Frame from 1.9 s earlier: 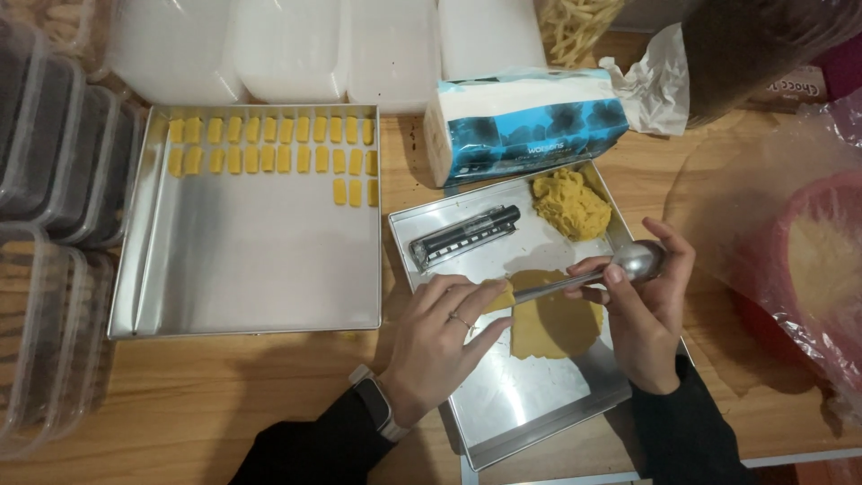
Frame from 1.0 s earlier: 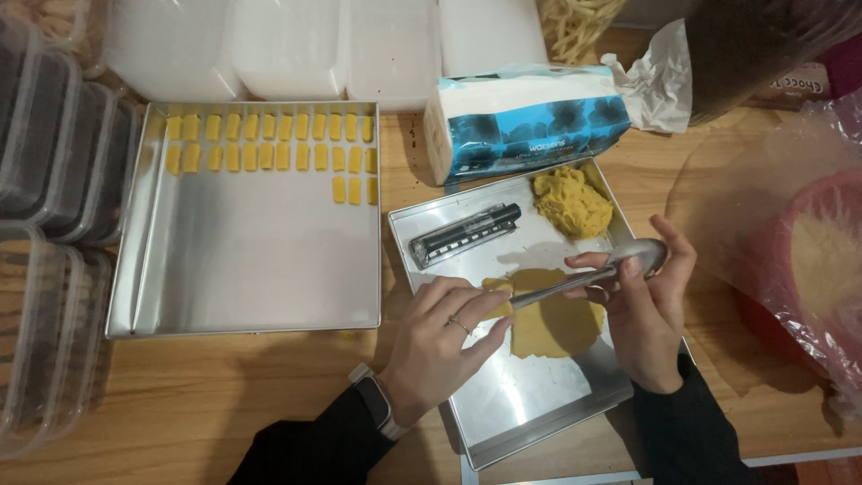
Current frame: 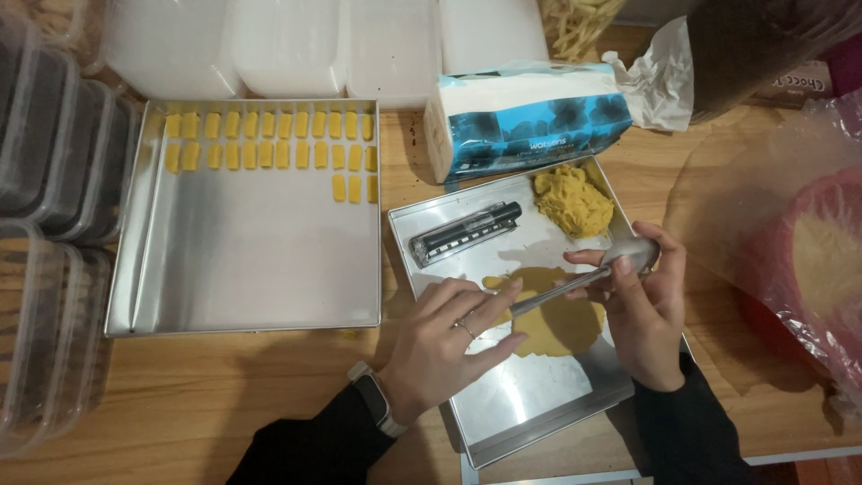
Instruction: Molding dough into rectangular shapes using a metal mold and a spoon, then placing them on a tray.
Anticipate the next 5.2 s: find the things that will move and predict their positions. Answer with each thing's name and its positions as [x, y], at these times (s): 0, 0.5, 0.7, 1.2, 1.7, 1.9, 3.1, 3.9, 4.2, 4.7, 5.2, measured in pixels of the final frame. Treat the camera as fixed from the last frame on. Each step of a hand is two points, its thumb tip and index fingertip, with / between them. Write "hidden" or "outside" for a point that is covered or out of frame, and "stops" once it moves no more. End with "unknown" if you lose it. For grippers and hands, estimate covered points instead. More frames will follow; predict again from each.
metal spoon: [587, 278] [598, 283] [599, 283] [597, 281] [606, 274] [606, 275] [569, 280] [567, 280] [570, 279] [576, 276] [585, 272]
small rectangular dough piece: [500, 317] [524, 352] [525, 352] [524, 350] [524, 319] [524, 319] [482, 313] [476, 313] [481, 312] [489, 308] [497, 303]
left hand: [526, 334]/[522, 288] [531, 373]/[544, 330] [531, 375]/[546, 333] [530, 373]/[543, 326] [517, 340]/[517, 306] [521, 345]/[515, 300] [508, 322]/[501, 285] [505, 317]/[498, 293] stops
right hand: [624, 262]/[634, 233] [627, 254]/[632, 218] [627, 254]/[631, 218] [624, 256]/[631, 217] [647, 250]/[659, 223] [647, 249]/[659, 222] [602, 269]/[610, 239] [599, 271]/[612, 241] [602, 270]/[616, 241] [611, 265]/[626, 235] [626, 256]/[640, 229]

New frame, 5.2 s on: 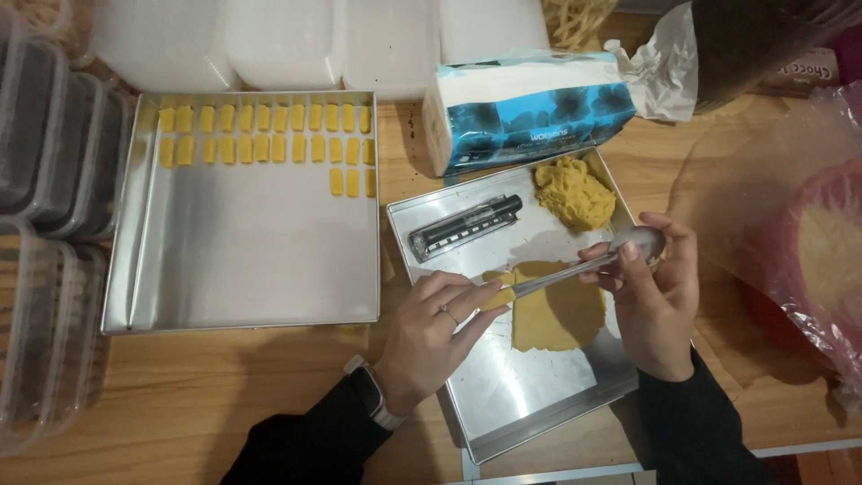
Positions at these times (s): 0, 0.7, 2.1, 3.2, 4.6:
metal spoon: [587, 265] [585, 266] [581, 268] [587, 269] [564, 271]
small rectangular dough piece: [497, 298] [493, 299] [503, 313] [513, 323] [473, 296]
left hand: [503, 312]/[500, 281] [506, 312]/[500, 278] [522, 345]/[513, 288] [524, 372]/[519, 288] [497, 305]/[486, 264]
right hand: [629, 249]/[643, 221] [625, 252]/[641, 214] [618, 246]/[620, 218] [623, 244]/[626, 218] [598, 256]/[618, 247]

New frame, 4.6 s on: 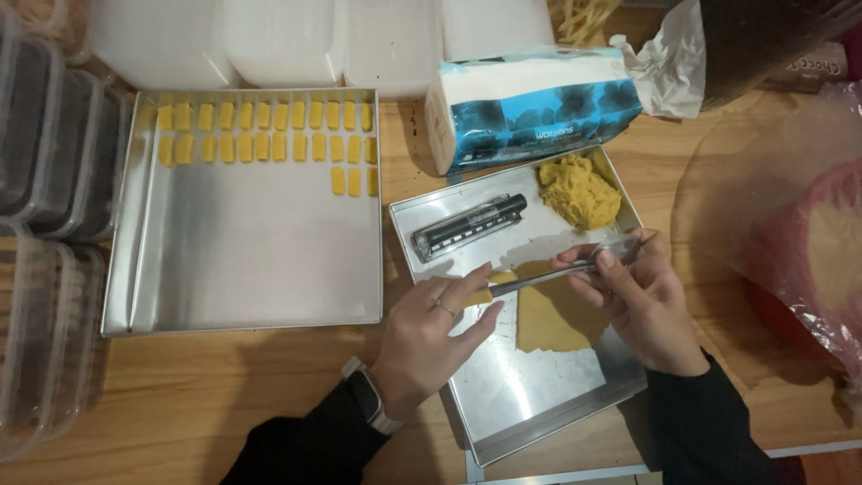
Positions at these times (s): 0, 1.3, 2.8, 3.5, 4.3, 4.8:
metal spoon: [568, 271] [595, 253] [596, 255] [596, 255] [608, 252] [624, 269]
small rectangular dough piece: [477, 296] hidden [315, 177] [316, 177] [336, 178] [320, 179]
left hand: [501, 306]/[490, 265] [344, 204]/[339, 177] [316, 172]/[312, 167] [310, 168]/[310, 162] [336, 191]/[341, 162] [411, 256]/[413, 233]
right hand: [603, 255]/[623, 246] [637, 234]/[653, 228] [636, 234]/[651, 234] [638, 234]/[653, 233] [652, 231]/[675, 228] [669, 232]/[660, 230]

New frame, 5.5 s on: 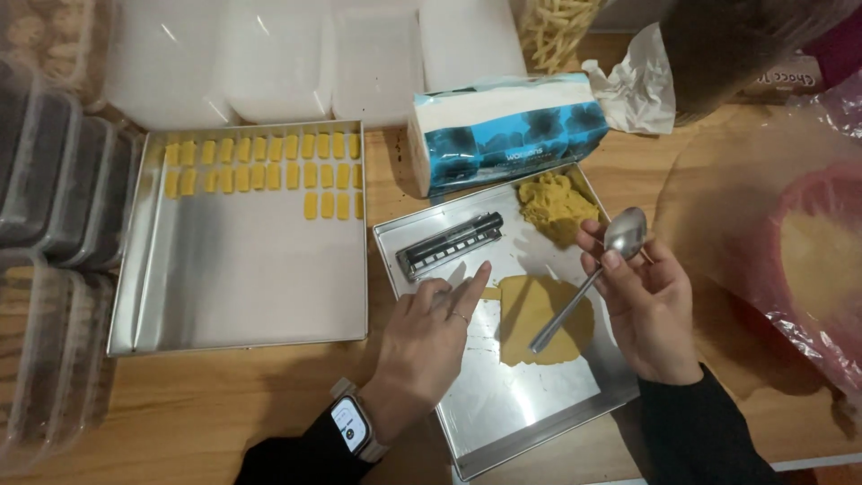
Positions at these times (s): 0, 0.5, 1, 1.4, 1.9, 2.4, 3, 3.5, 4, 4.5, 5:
metal spoon: [590, 282] [589, 276] [585, 280] [581, 300] [530, 322] [522, 329] [521, 333] [522, 335] [522, 342] [537, 331] [589, 290]
left hand: [443, 329]/[485, 265] [474, 322]/[472, 269] [475, 325]/[466, 292] [475, 320]/[462, 300] [474, 320]/[459, 286] [472, 322]/[461, 284] [472, 321]/[461, 283] [471, 321]/[463, 285] [472, 321]/[461, 285] [476, 326]/[470, 286] [474, 321]/[462, 309]
right hand: [606, 261]/[609, 229] [608, 256]/[614, 226] [603, 273]/[606, 251] [604, 309]/[616, 304] [538, 380]/[549, 347] [534, 381]/[531, 348] [534, 386]/[529, 350] [535, 389]/[529, 355] [537, 397]/[532, 361] [560, 383]/[563, 349] [614, 305]/[640, 305]

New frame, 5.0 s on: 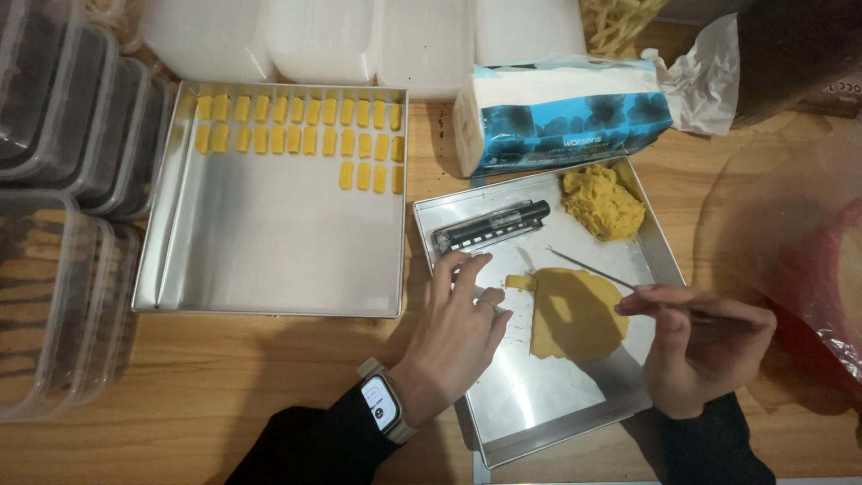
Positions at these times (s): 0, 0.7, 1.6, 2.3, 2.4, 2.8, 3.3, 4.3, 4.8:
metal spoon: [644, 291] [601, 285] [643, 275] [630, 281] [639, 287] stops
left hand: [509, 311]/[496, 297] [509, 311]/[498, 286] [511, 316]/[517, 257] stops
right hand: [671, 309]/[699, 312] [627, 290]/[656, 283] [682, 266]/[713, 267] [638, 284]/[691, 252] [651, 285]/[682, 261] [651, 294]/[649, 273] [624, 282]/[612, 282] [628, 282]/[627, 279] [620, 284]/[615, 276]

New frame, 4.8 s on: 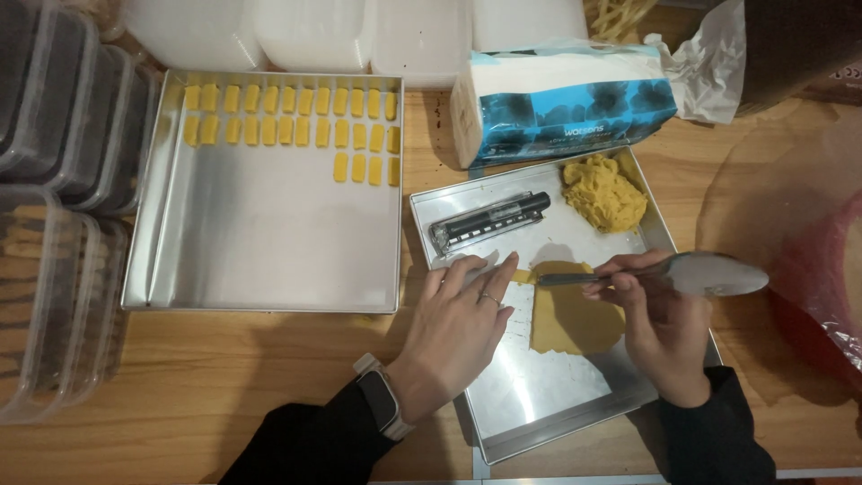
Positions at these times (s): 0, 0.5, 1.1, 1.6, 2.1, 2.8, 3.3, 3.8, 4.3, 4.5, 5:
metal spoon: [646, 276] [640, 278] [633, 279] [630, 280] [626, 280] [627, 278] [625, 277] [631, 275] stops
right hand: [622, 277]/[617, 268] [617, 281]/[605, 276] [608, 284]/[595, 273] [607, 282]/[592, 274] [597, 283]/[586, 273] [588, 279]/[580, 277] [583, 274]/[580, 273] [594, 271]/[577, 274] [604, 269]/[581, 270] [608, 268]/[586, 265] [623, 264]/[597, 264]

